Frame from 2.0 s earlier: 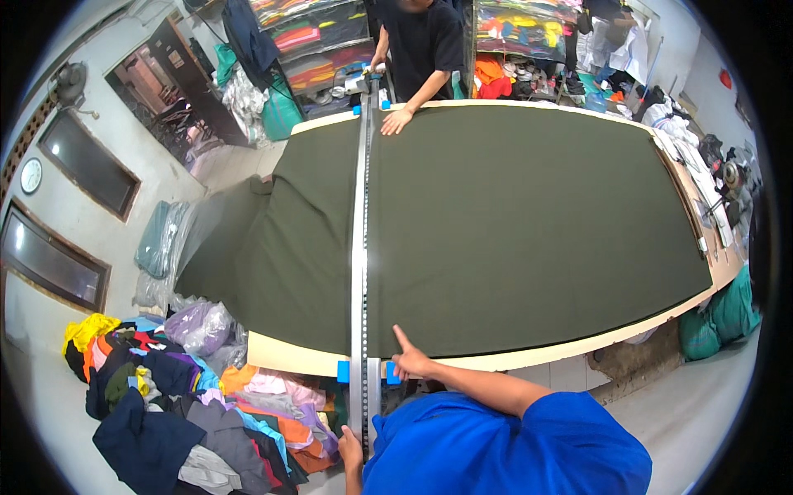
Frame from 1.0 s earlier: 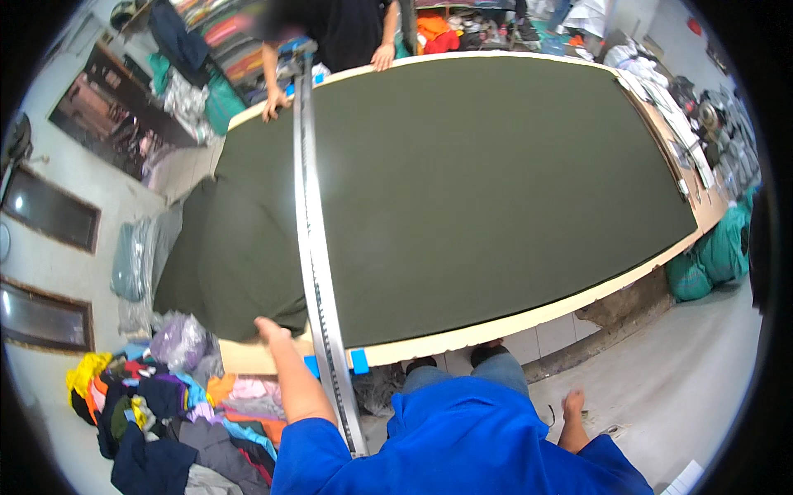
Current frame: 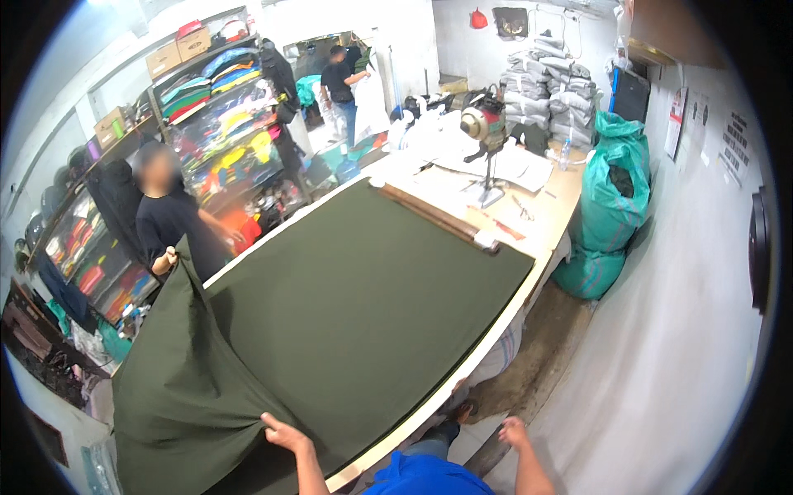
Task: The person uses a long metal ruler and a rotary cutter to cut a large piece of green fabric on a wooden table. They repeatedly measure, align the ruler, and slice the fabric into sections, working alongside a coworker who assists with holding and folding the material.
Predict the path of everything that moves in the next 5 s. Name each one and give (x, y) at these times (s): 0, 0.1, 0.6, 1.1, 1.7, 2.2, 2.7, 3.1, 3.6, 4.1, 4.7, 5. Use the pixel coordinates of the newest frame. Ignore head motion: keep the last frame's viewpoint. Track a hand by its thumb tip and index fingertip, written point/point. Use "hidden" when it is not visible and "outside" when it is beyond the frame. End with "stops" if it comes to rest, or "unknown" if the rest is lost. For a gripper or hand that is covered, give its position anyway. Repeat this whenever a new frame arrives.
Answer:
large dark green fabric: (186, 390) (226, 343) (384, 228) (456, 171) (476, 139) (426, 198) (425, 224) (423, 220) (400, 236) (353, 293) (391, 266) (398, 268)
long brown wooden bar with white ends: (434, 214) (434, 214) (434, 214) (437, 217) (451, 198) stops
left hand: (263, 416)/(281, 424) (332, 359)/(345, 375) (492, 263)/(479, 283) (476, 275)/(484, 289) (495, 243)/(499, 252) (506, 236)/(515, 254) (492, 260)/(490, 269) (455, 278)/(474, 283) (408, 316)/(408, 311) (397, 344)/(393, 346) (408, 378)/(406, 382) (412, 386)/(408, 389)
right hand: (507, 425)/(503, 422) (503, 429)/(499, 430) (528, 296)/(524, 294) (485, 265)/(481, 261) (494, 241)/(487, 277) (499, 235)/(488, 240) (529, 222)/(516, 220) (527, 169)/(514, 163) (519, 185)/(509, 185) (501, 210)/(502, 210) (510, 248)/(509, 244) (519, 260)/(519, 259)

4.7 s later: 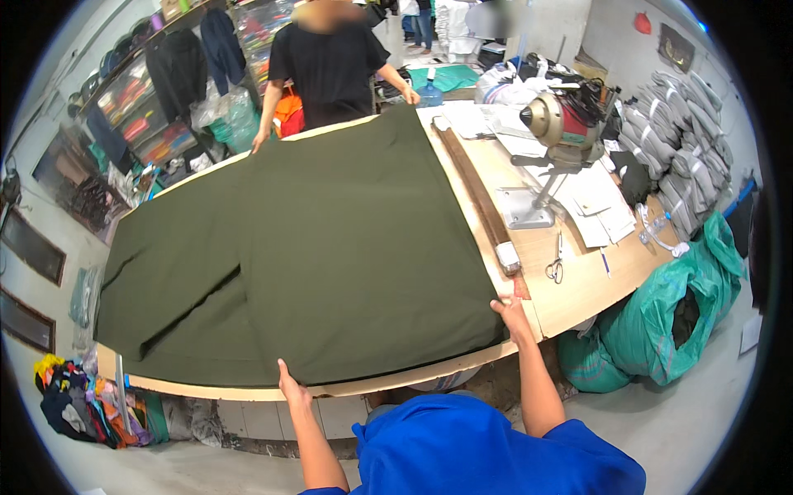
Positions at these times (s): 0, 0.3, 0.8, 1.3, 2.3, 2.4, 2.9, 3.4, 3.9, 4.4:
large dark green fabric: (304, 254) (314, 259) (322, 253) (316, 263) (314, 267) (316, 265) (313, 266) (324, 263) (291, 268) (291, 268)
left hand: (280, 359)/(287, 357) (285, 366)/(289, 363) (263, 363)/(270, 357) (282, 375)/(288, 379) (288, 375)/(292, 381) (289, 374)/(293, 380) (289, 375)/(292, 380) (292, 375)/(296, 381) (423, 347)/(413, 328) (423, 374)/(411, 355)
right hand: (492, 303)/(501, 293) (494, 322)/(499, 318) (514, 306)/(518, 308) (510, 326)/(513, 329) (512, 326)/(515, 317) (511, 328)/(514, 319) (512, 328)/(515, 319) (512, 337)/(517, 330) (454, 320)/(458, 298) (494, 276)/(516, 255)

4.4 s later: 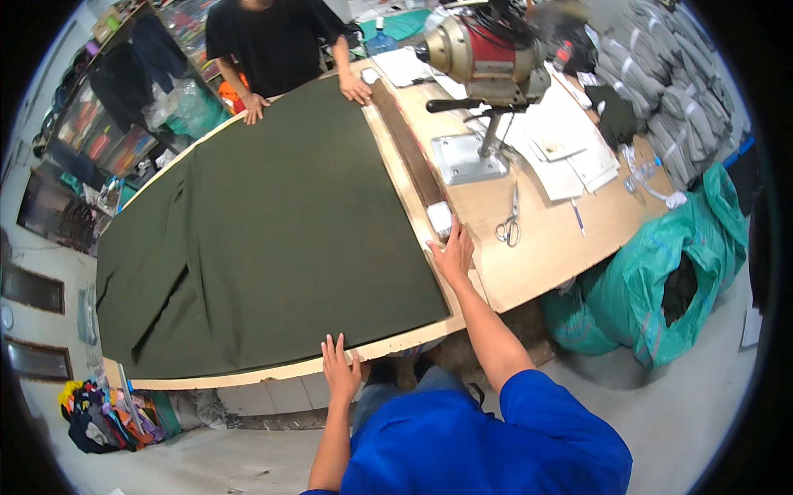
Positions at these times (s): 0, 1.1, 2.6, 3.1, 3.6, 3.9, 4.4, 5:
large dark green fabric: (273, 241) (273, 241) (157, 293) (151, 291) (146, 296) (145, 293) (144, 300) (147, 302)
long brown wooden bar with white ends: (408, 151) (345, 175) stops
left hand: (355, 354)/(341, 336) (281, 457)/(283, 453) (135, 359)/(140, 360) (118, 343)/(122, 345) (110, 360)/(115, 360) (117, 366)/(120, 368) (111, 365)/(114, 367) (116, 364)/(124, 365)
right hand: (432, 243)/(457, 217) (304, 293)/(298, 279) (210, 350)/(224, 347) (211, 336)/(220, 337) (188, 365)/(197, 366) (185, 373)/(193, 375) (177, 374)/(192, 378) (171, 368)/(174, 370)

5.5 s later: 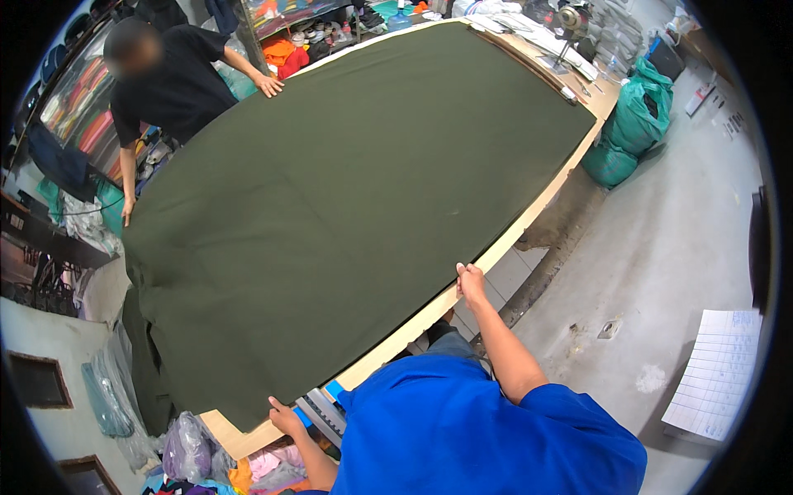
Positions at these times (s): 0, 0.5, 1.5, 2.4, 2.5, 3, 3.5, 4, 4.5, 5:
large dark green fabric: (341, 204) (341, 210) (360, 205) (421, 162) (424, 166) (430, 161) (433, 156) (444, 159) (437, 159) (424, 165)
left hand: (269, 396)/(283, 411) (270, 398)/(287, 413) (261, 413)/(272, 418) (441, 253)/(433, 240) (449, 242)/(441, 225) (466, 233)/(454, 213) (479, 233)/(468, 217) (482, 239)/(469, 218) (491, 244)/(481, 222) (472, 259)/(473, 228)
right hand: (459, 263)/(461, 275) (459, 263)/(465, 274) (455, 265)/(458, 273) (528, 183)/(534, 195) (531, 182)/(537, 194) (536, 180)/(537, 197) (535, 190)/(536, 206) (525, 196)/(528, 213) (498, 216)/(514, 233) (495, 233)/(510, 247)

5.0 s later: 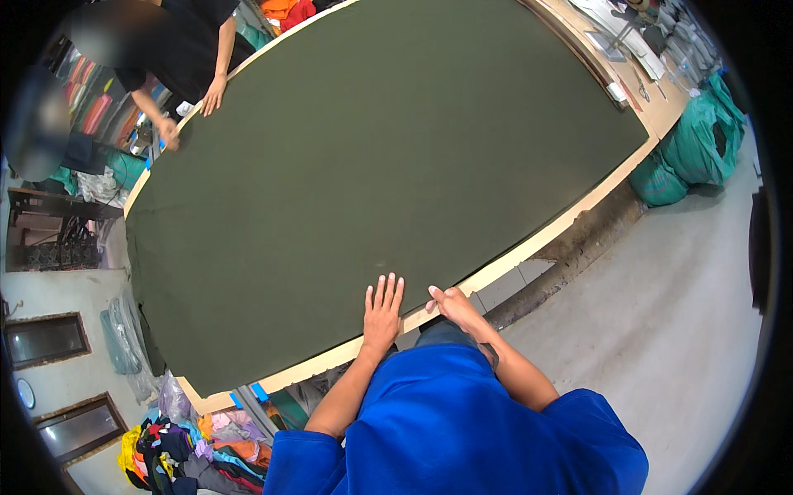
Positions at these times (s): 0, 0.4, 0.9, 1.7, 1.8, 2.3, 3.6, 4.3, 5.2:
large dark green fabric: (372, 179) (387, 170) (370, 170) (296, 205) stops
left hand: (395, 311)/(401, 279) (404, 314)/(398, 282) (345, 303)/(329, 283) (246, 354)/(231, 344) (241, 358)/(226, 349) (230, 373)/(220, 366) (261, 362)/(256, 351) (274, 352)/(280, 346) (216, 355)/(214, 344)
right hand: (433, 286)/(444, 310) (467, 256)/(471, 277) (549, 226)/(545, 232) (383, 275)/(390, 253) (382, 276)/(388, 254) (383, 271)/(388, 260) (393, 268)/(396, 253) (396, 276)/(390, 263) (407, 338)/(412, 323)

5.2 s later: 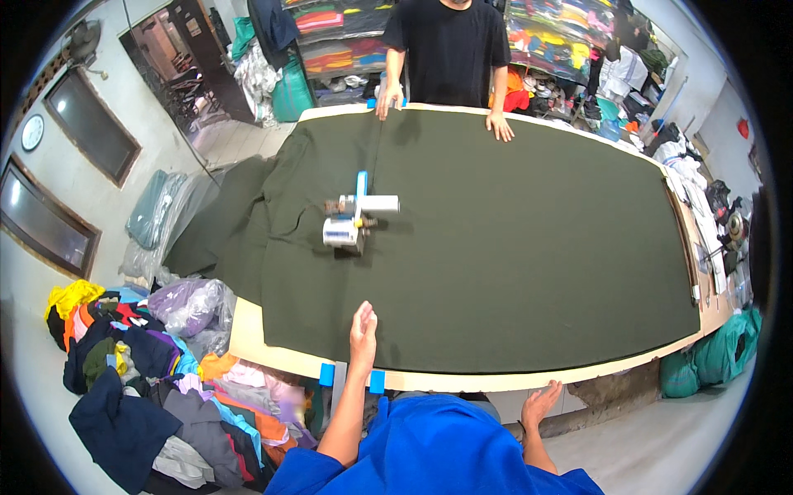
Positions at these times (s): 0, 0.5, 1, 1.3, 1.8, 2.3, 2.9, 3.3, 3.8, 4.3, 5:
large dark green fabric: (434, 241) (434, 241) (434, 241) (434, 241) (434, 241) (434, 241) (434, 241) (305, 218) (516, 196) (624, 236) (653, 239)
long metal ruler rail: (339, 390) (339, 390) (339, 390) (339, 390) (348, 392) (359, 255) (361, 248) (361, 248) hidden hidden hidden
white rotary cutter with blue handle: (353, 223) (333, 379) (343, 252) (358, 82) (358, 82) (358, 82) (358, 82) hidden hidden hidden hidden
left hand: (373, 316)/(368, 304) (338, 429)/(335, 422) (362, 313)/(354, 289) (463, 215)/(472, 179) (335, 418)/(335, 413) (319, 440)/(328, 452) (293, 347)/(293, 348) (289, 317)/(297, 323) (492, 284)/(469, 297) (661, 327)/(647, 326) (670, 288)/(660, 305)
right hand: (541, 393)/(555, 380) (536, 392)/(559, 376) (532, 391)/(557, 373) (556, 388)/(558, 378) (500, 315)/(509, 297) (370, 389)/(364, 387) (456, 392)/(445, 392) (533, 442)/(528, 440) (572, 443)/(567, 443) (601, 464)/(598, 460) (686, 365)/(685, 360)

